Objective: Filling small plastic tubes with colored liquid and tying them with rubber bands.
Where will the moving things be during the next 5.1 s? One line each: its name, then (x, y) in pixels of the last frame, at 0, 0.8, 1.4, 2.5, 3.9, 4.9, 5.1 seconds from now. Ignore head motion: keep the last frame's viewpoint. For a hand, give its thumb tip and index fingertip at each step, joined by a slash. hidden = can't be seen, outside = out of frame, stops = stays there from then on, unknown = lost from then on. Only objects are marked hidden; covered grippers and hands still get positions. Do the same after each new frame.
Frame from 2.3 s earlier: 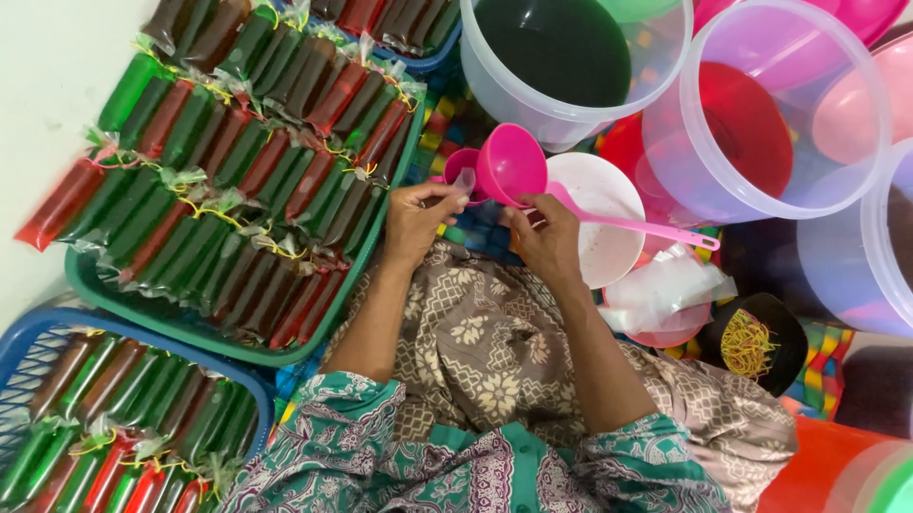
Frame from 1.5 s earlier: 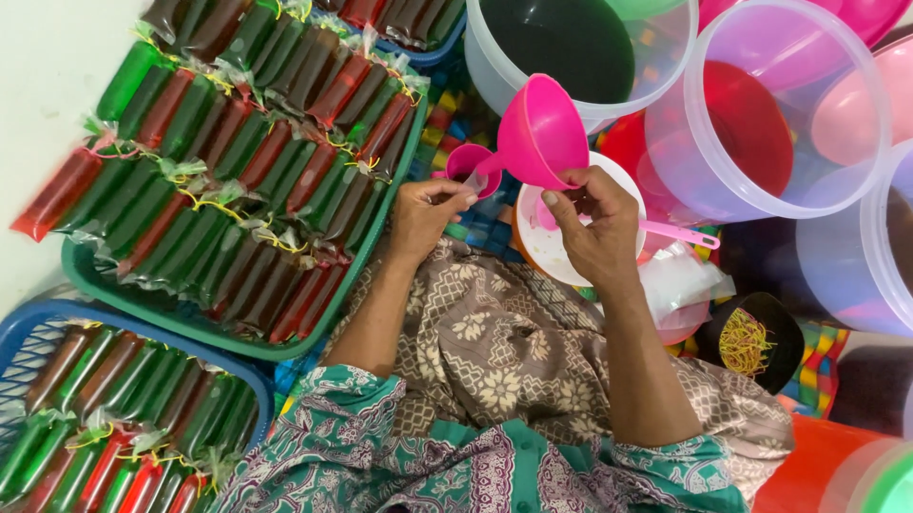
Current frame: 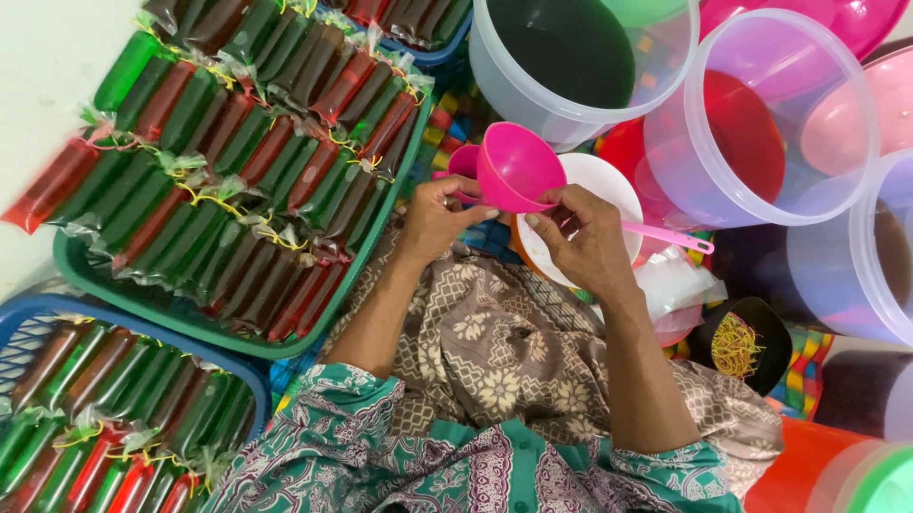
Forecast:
pink funnel: (519, 168) (584, 175) (618, 157) (619, 196) (590, 185) (589, 197) (593, 197)
pink long-handled ladle: (632, 228) (632, 228) (632, 228) (632, 228) (632, 228) (732, 247) (804, 255)
left hand: (495, 211)/(485, 191) (547, 221)/(541, 198) (603, 213)/(591, 194) (590, 236)/(585, 223) (579, 231)/(570, 212) (573, 233)/(569, 210) (575, 239)/(577, 209)
right hand: (526, 214)/(538, 203) (588, 225)/(601, 213) (552, 264)/(560, 243) (621, 239)/(640, 227) (686, 254)/(671, 257) (737, 252)/(715, 240) (794, 259)/(774, 251)

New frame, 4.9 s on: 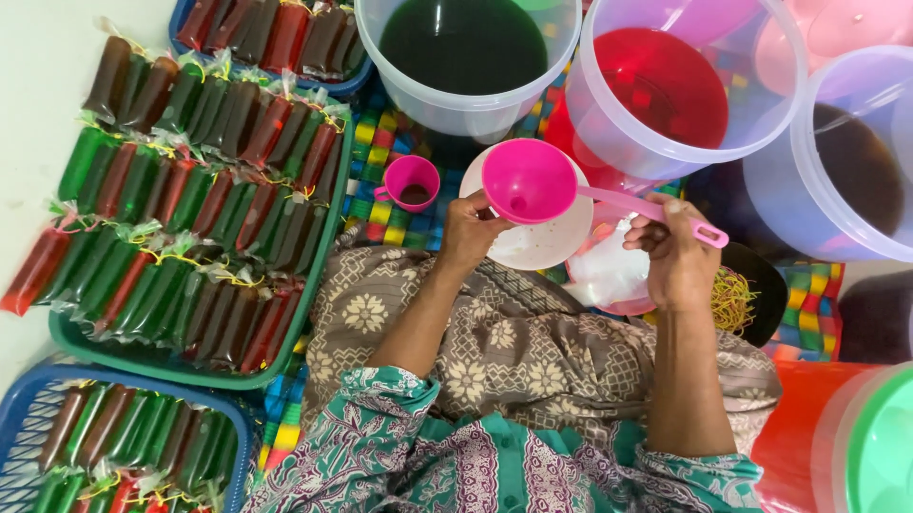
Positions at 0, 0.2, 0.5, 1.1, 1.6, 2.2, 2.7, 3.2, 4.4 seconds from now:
pink funnel: (529, 181) (531, 180) (535, 185) (541, 192) (656, 180) (797, 191) (799, 189) (800, 192) (783, 188)
pink long-handled ladle: (616, 200) (641, 191) (682, 172) (704, 194) (882, 200) outside outside outside outside
left hand: (522, 218)/(513, 198) (523, 224)/(518, 195) (525, 224)/(521, 199) (533, 226)/(532, 199) (625, 220)/(633, 199) (754, 229)/(753, 211) (758, 224)/(755, 208) (756, 227)/(760, 210) (742, 225)/(742, 208)
right hand: (674, 203)/(654, 196) (717, 199)/(700, 194) (786, 192)/(774, 184) (826, 205)/(810, 192) outside outside outside outside outside

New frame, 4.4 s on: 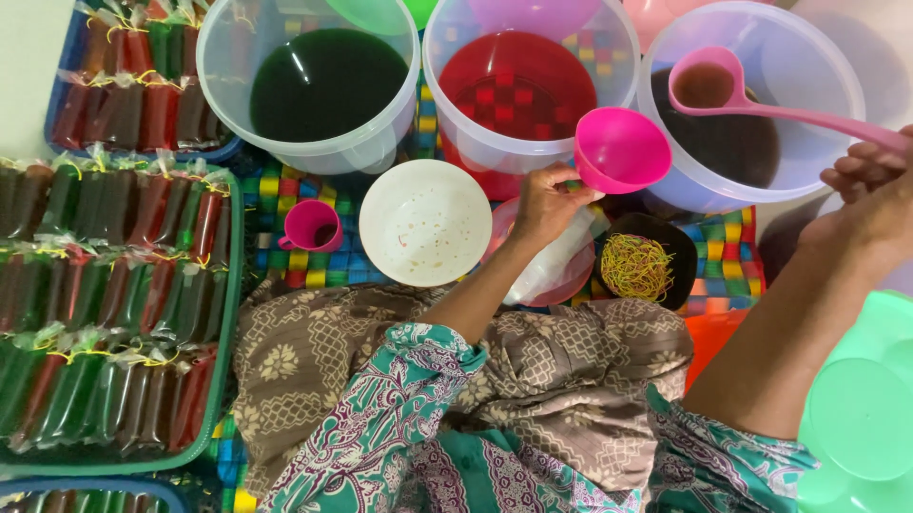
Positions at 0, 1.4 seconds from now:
pink funnel: (622, 151) (400, 196)
pink long-handled ladle: (792, 115) (469, 210)
left hand: (599, 195)/(594, 178) (397, 241)/(390, 229)
right hand: outside/(899, 139) (540, 194)/(530, 193)

